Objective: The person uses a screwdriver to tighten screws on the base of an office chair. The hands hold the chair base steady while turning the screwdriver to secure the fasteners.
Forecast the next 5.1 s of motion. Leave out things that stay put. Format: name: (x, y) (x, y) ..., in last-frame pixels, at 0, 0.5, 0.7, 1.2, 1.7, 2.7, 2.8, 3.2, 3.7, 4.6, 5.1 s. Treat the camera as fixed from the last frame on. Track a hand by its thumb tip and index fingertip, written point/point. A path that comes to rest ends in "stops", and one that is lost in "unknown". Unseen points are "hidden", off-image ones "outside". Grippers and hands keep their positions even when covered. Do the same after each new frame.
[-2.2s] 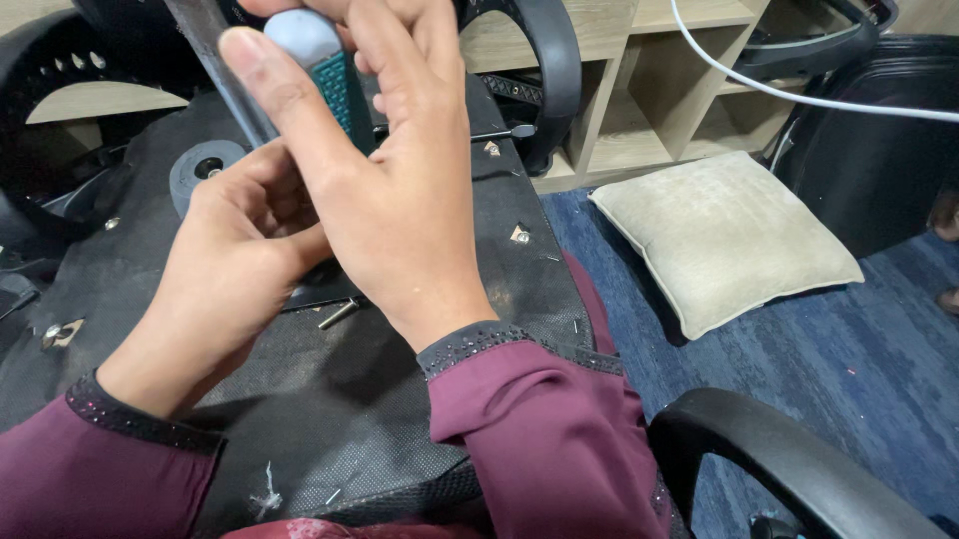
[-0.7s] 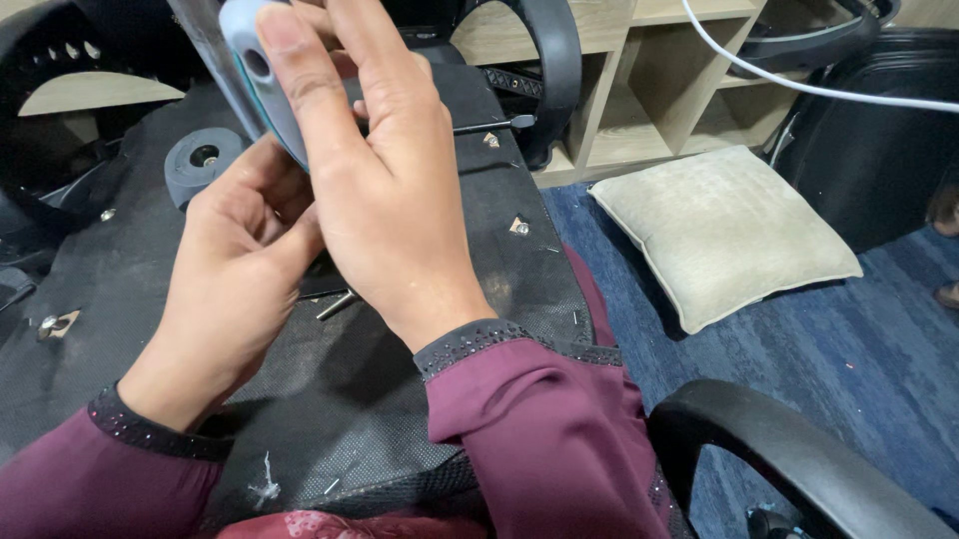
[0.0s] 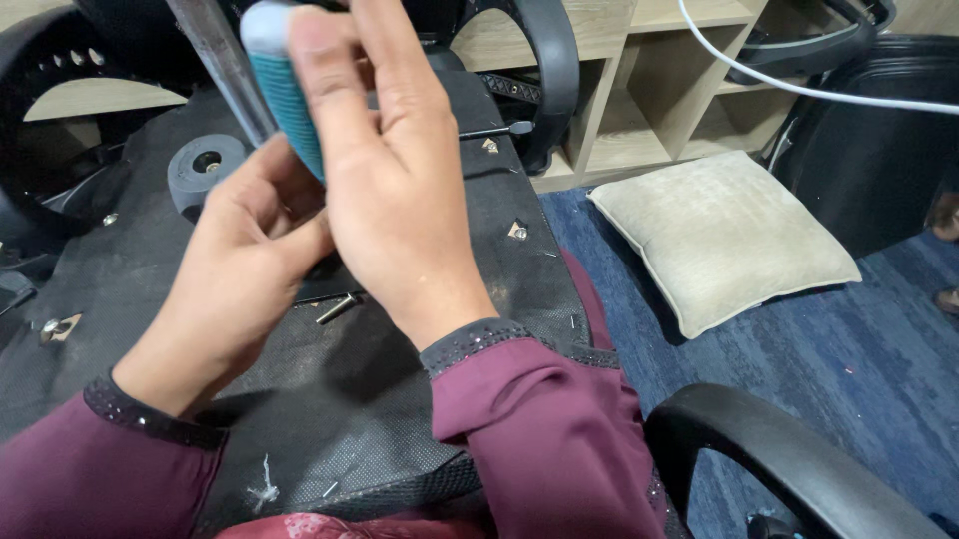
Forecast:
teal and grey screwdriver: (295, 117) (296, 119) (341, 98) (347, 94) (308, 114) (331, 110) (332, 106) (324, 113) (335, 119) (327, 116) (355, 116)
left hand: (356, 213)/(355, 133) (359, 218)/(361, 145) (366, 220)/(357, 143) (352, 208)/(334, 104) (354, 208)/(362, 128) (356, 220)/(346, 137) (361, 228)/(354, 137) (358, 237)/(351, 161) (339, 225)/(336, 154) (338, 221)/(334, 147) (343, 216)/(341, 147)
right hand: (294, 60)/(297, 47) (278, 35)/(285, 26) (269, 56)/(290, 44) (286, 53)/(306, 53) (290, 51)/(310, 32) (259, 49)/(286, 31) (266, 47)/(286, 32) (254, 76)/(277, 30) (255, 91)/(273, 34) (268, 90)/(290, 52) (291, 84)/(311, 55)

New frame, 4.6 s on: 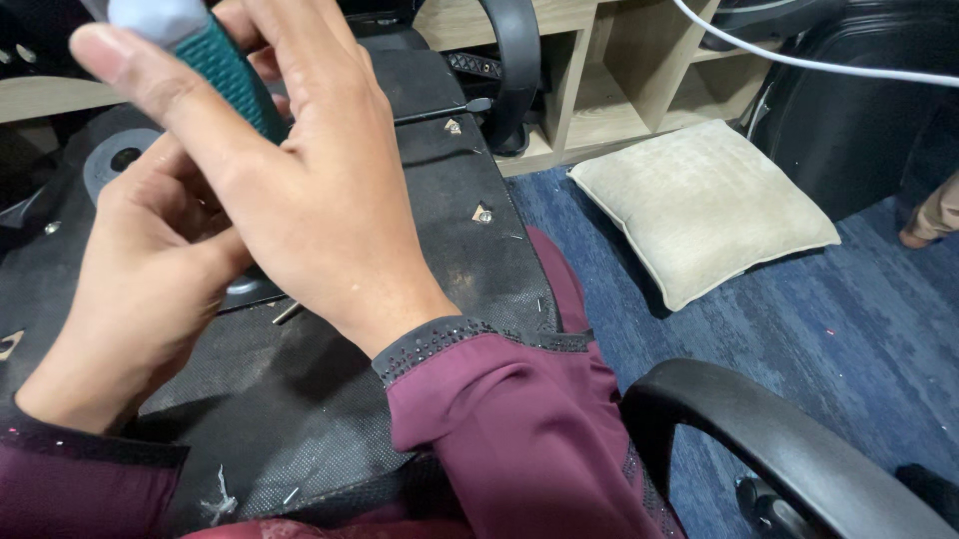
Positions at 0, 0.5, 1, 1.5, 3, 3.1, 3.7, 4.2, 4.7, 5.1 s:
teal and grey screwdriver: (244, 99) (274, 98) (213, 104) (256, 77) (253, 84) (260, 86) (360, 92) (355, 97) (315, 107) (264, 123)
left hand: (276, 212)/(266, 134) (279, 206)/(272, 133) (284, 200)/(281, 120) (275, 210)/(298, 165) (87, 231)/(80, 201) (128, 266)/(126, 242) (214, 324)/(155, 278) (211, 320)/(154, 279) (20, 72)/(49, 38) outside
right hand: (151, 70)/(183, 29) (178, 63)/(208, 32) (177, 27)/(201, 21) (144, 30)/outside (177, 77)/(231, 23) (205, 105)/(248, 51) (325, 160)/(347, 120) (327, 164)/(352, 127) (312, 180)/(332, 126) (266, 204)/(264, 119)

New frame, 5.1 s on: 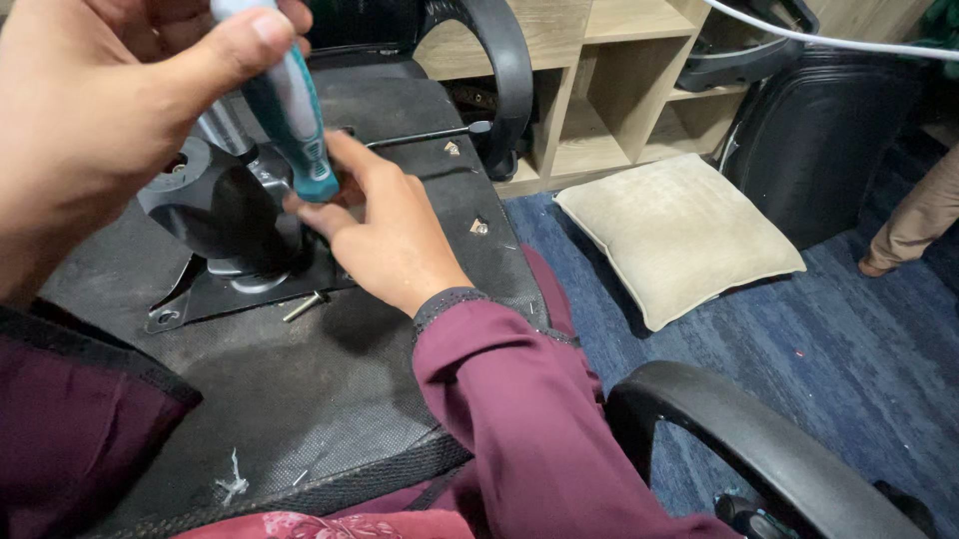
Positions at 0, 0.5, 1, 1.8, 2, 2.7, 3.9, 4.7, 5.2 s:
teal and grey screwdriver: (300, 135) (289, 109) (287, 126) (287, 108) (294, 109) (296, 122) (288, 117) (298, 103) (296, 116)
left hand: (263, 20)/(279, 1) (244, 21)/outside (251, 27)/outside outside (280, 16)/outside outside outside outside (211, 5)/outside
right hand: (291, 209)/(294, 132) (256, 112)/(284, 60) (259, 96)/(271, 68) (289, 100)/(291, 74) (251, 107)/(290, 73) (286, 78)/(280, 79) (304, 86)/(273, 89) (295, 102)/(282, 93) (301, 94)/(280, 82)

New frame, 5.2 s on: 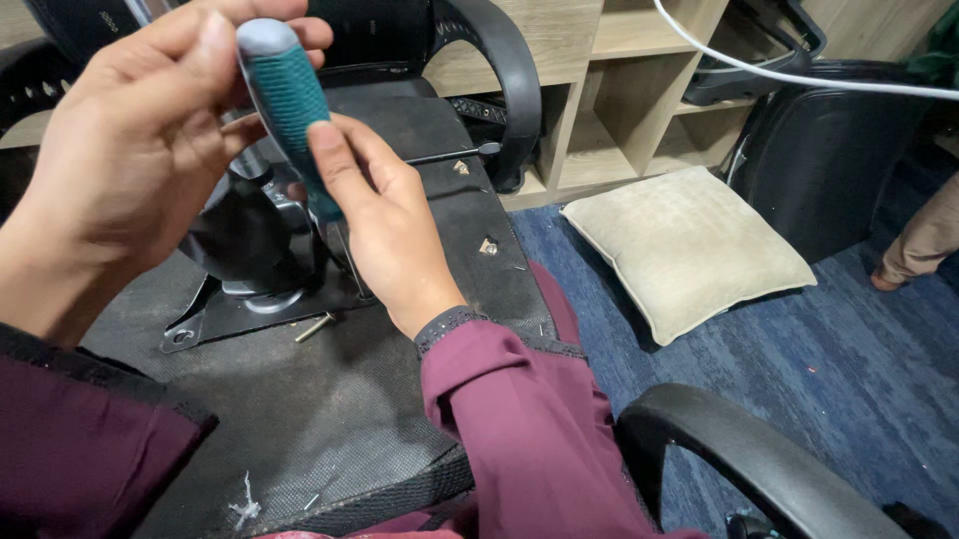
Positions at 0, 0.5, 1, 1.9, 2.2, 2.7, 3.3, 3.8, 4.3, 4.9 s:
left hand: (228, 49)/(279, 24) (234, 67)/(264, 21) (250, 74)/(282, 33) (252, 80)/(274, 14) (252, 67)/(268, 23) (233, 78)/(266, 40) (245, 68)/(262, 36) (253, 76)/(260, 35) (258, 73)/(278, 45) (231, 83)/(283, 46)
right hand: (310, 127)/(290, 113) (296, 121)/(295, 98) (295, 137)/(288, 114) (311, 138)/(286, 134) (287, 154)/(294, 125) (295, 157)/(285, 140) (277, 163)/(282, 139) (281, 169)/(290, 143) (270, 176)/(292, 150) (288, 158)/(287, 155)

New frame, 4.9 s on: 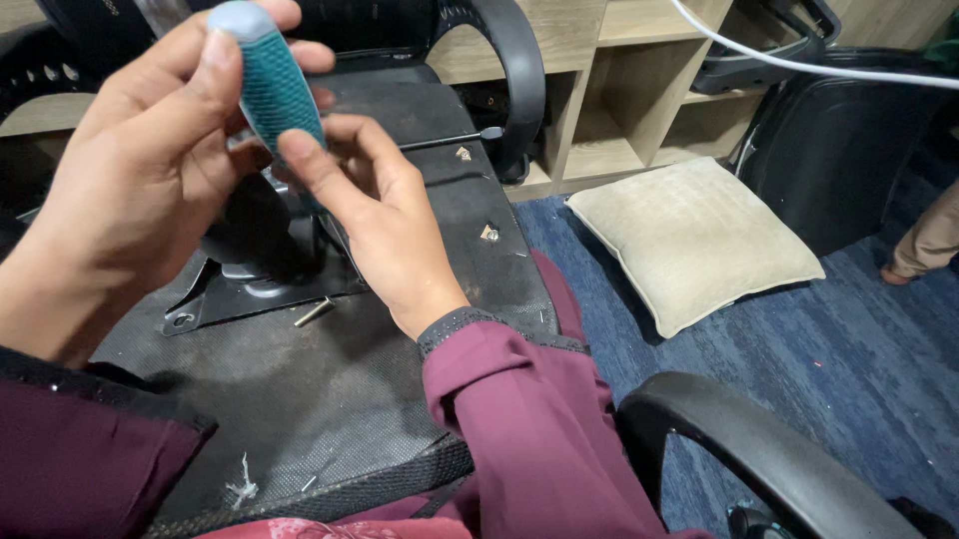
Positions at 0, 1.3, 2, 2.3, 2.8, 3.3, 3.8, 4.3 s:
teal and grey screwdriver: (291, 126) (300, 136) (310, 117) (294, 137) (322, 137) (324, 139) (293, 148) (305, 142)
left hand: (227, 59)/(281, 22) (276, 102)/(287, 39) (333, 172)/(322, 103) (339, 195)/(350, 162) (373, 263)/(376, 228) (382, 282)/(376, 226) (380, 282)/(377, 242) (380, 281)/(376, 238)
right hand: (288, 140)/(287, 138) (303, 147)/(308, 125) (263, 76)/(311, 53) (239, 22)/(258, 7) (282, 15)/outside (285, 26)/(292, 7) (237, 47)/outside (245, 16)/outside

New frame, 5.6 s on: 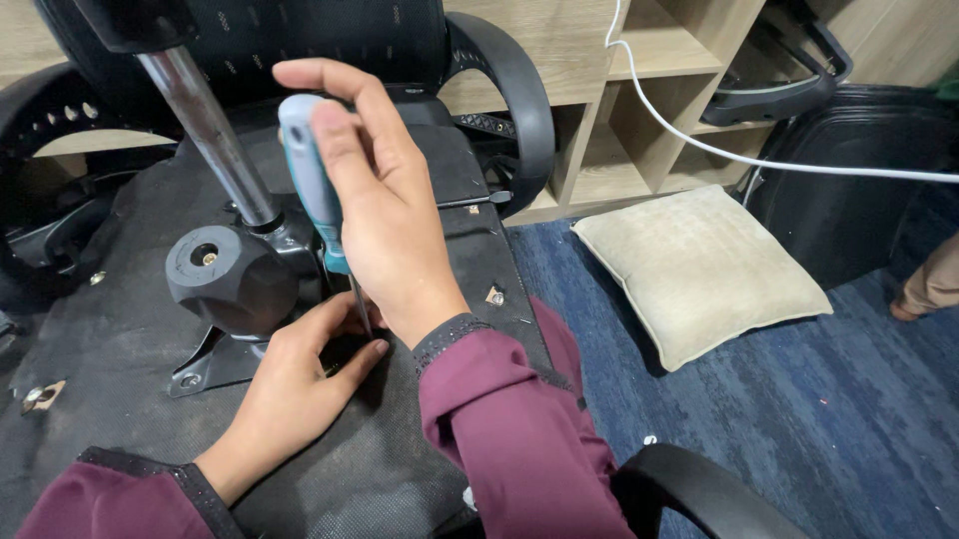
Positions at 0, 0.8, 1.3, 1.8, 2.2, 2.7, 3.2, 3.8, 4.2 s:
teal and grey screwdriver: (322, 210) (322, 226) (328, 224) (336, 214) (315, 215) (313, 220) (307, 231) (311, 219) (316, 218)
right hand: (308, 104)/(286, 85) (282, 123)/(281, 105) (300, 119)/(294, 92) (338, 111)/(313, 92) (291, 117)/(279, 90) (272, 128)/(278, 92) (256, 138)/(264, 108) (305, 114)/(262, 100) (309, 118)/(272, 100)

